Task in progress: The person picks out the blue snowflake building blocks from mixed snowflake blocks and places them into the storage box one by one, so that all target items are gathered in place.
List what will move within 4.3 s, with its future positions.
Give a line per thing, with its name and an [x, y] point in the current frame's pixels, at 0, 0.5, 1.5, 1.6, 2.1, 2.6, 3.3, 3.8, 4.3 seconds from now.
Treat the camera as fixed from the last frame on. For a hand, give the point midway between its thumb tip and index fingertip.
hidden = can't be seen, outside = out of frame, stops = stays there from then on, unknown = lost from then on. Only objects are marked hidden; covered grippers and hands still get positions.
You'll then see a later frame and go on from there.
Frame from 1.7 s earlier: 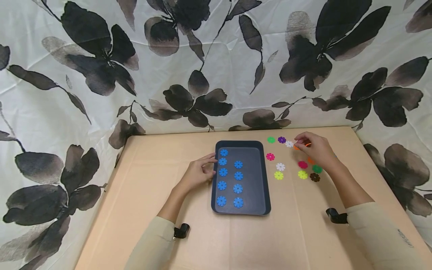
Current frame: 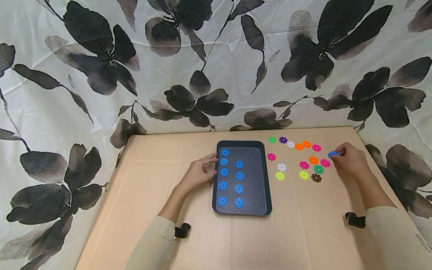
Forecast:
blue snowflake block: [333, 154] [329, 153] [299, 141] [295, 141] [270, 145] [249, 150] [240, 153] stops
right hand: [336, 155] [332, 151] [302, 141] [297, 141] [271, 145] [249, 147] [240, 151] stops

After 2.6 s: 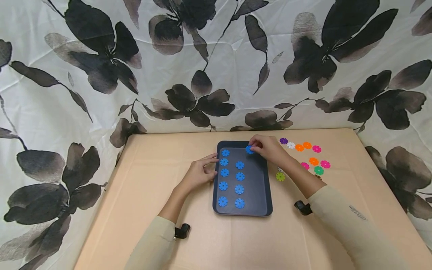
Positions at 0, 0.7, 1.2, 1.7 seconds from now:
blue snowflake block: [250, 150] [241, 154] stops
right hand: [250, 147] [241, 151] stops

